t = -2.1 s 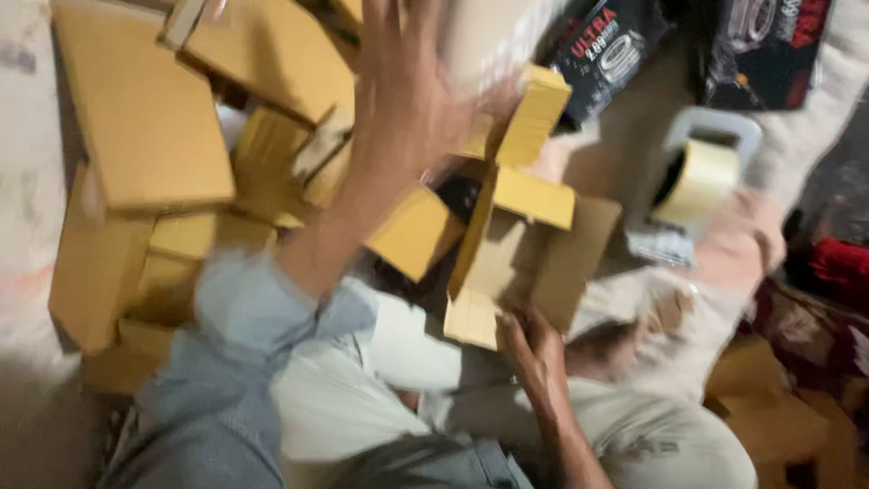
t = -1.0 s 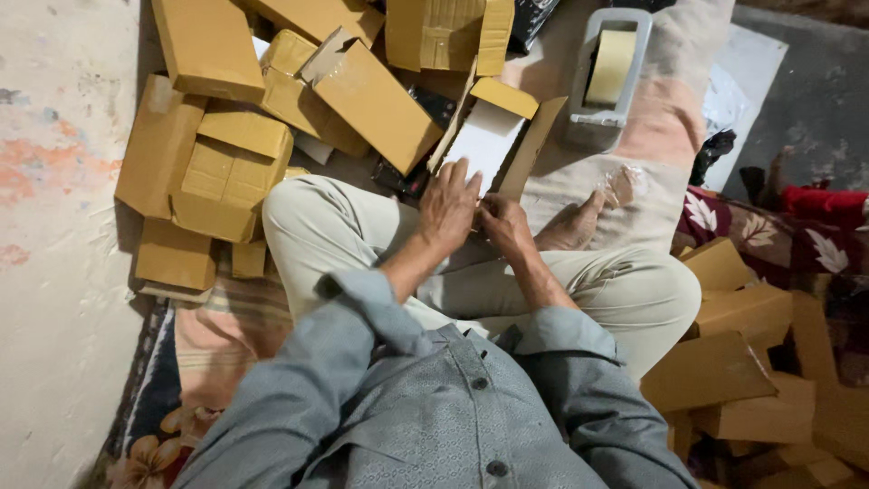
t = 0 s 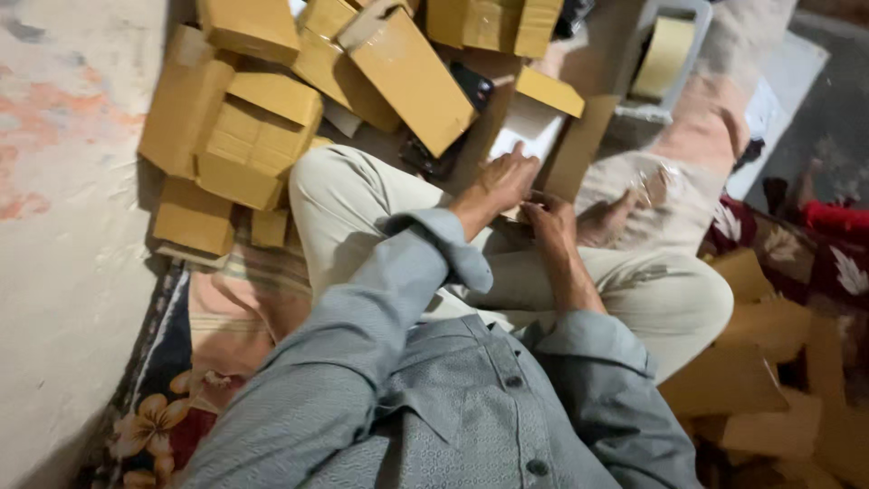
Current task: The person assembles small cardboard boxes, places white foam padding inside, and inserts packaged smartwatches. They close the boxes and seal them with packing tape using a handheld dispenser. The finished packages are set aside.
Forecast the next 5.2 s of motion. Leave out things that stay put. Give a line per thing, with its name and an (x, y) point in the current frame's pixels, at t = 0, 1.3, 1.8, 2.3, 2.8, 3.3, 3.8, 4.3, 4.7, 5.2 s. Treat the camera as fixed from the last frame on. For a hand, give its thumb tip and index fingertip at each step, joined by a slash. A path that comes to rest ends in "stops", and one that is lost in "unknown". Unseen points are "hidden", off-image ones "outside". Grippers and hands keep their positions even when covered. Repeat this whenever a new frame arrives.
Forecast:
small brown cardboard box: (532, 139) (532, 122) (542, 133) (547, 139) (529, 158) (525, 163) (532, 159) (528, 142) (526, 142) (507, 144)
black smartwatch package: (459, 115) (508, 179) (548, 136) (550, 131) (532, 160) (532, 160) (532, 160) hidden hidden hidden
left hand: (533, 180)/(535, 167) (494, 219)/(471, 166) (535, 166)/(502, 122) (502, 175)/(516, 134) (483, 197)/(492, 158) (487, 247)/(484, 160) (520, 180)/(516, 111) (515, 177)/(523, 142) (550, 179)/(550, 132) (596, 130)/(570, 120)
right hand: (527, 203)/(524, 195) (521, 194)/(524, 186) (528, 195)/(526, 187) (528, 193)/(530, 190) (531, 211)/(559, 195) (563, 192)/(558, 189) (537, 201)/(582, 172) (523, 200)/(536, 172) (556, 189)/(561, 180) (637, 107)/(641, 121)

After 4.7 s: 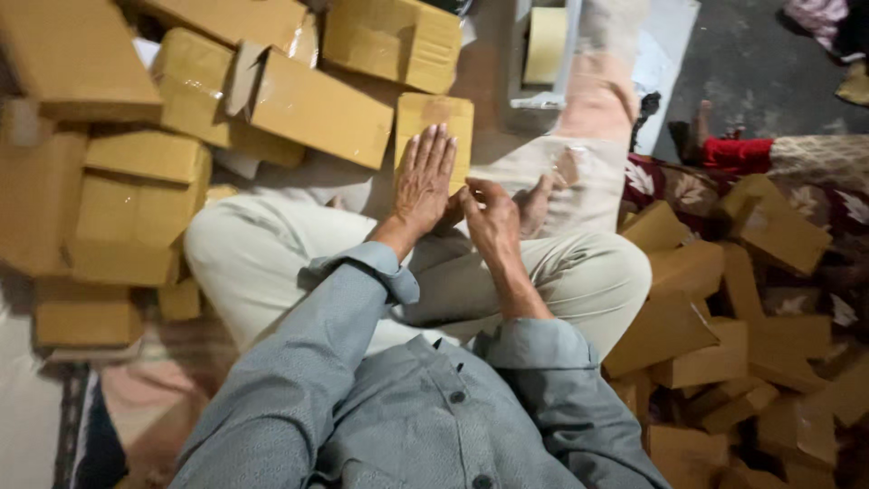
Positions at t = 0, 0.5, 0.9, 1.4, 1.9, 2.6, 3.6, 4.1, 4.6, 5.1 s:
small brown cardboard box: (433, 147) (415, 152) (410, 153) (418, 152) (423, 147) (423, 150) (426, 149) (417, 155) (424, 159) (427, 160)
strip of clear packing tape: hidden (525, 95) (521, 100) (521, 125) (524, 143) (465, 154) (430, 155) (420, 158) (424, 152) (427, 147)
left hand: (466, 179)/(455, 132) (499, 124)/(473, 115) (494, 119)/(472, 118) (494, 130)/(481, 133) (523, 125)/(499, 134) (474, 137)/(465, 137) (431, 131)/(433, 113) (427, 122)/(413, 95) (410, 99)/(416, 102) (387, 150)/(399, 180)
right hand: (471, 191)/(475, 179) (534, 92)/(541, 103) (524, 96)/(528, 110) (519, 142)/(515, 156) (516, 158)/(514, 171) (463, 172)/(478, 173) (425, 167)/(461, 165) (409, 200)/(442, 162) (378, 163)/(420, 113) (384, 214)/(418, 169)

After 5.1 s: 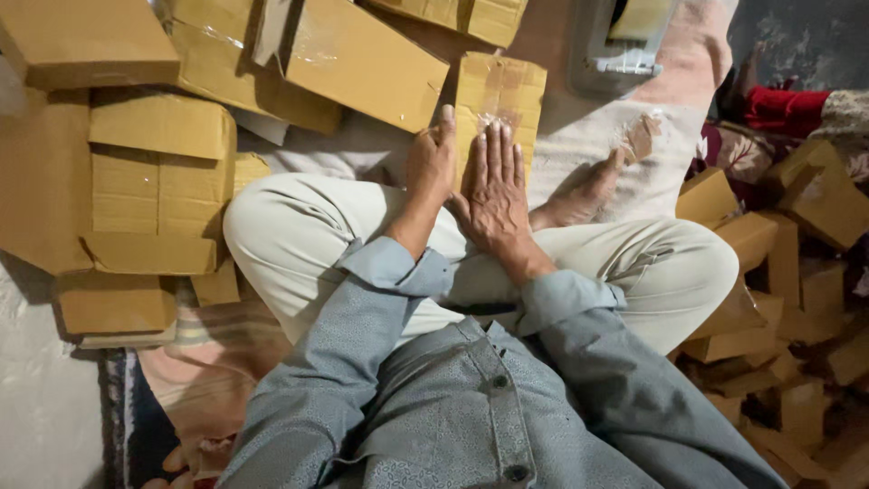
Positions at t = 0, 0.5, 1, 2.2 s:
small brown cardboard box: (496, 125) (500, 130) (515, 126) (525, 115)
strip of clear packing tape: (497, 109) (511, 114) (526, 121) (526, 121)
left hand: (449, 111)/(454, 142) (455, 116)/(458, 152) (506, 155)/(457, 136) (499, 170)/(479, 143)
right hand: (445, 191)/(486, 136) (459, 147)/(498, 90) (482, 261)/(499, 207) (538, 165)/(564, 135)

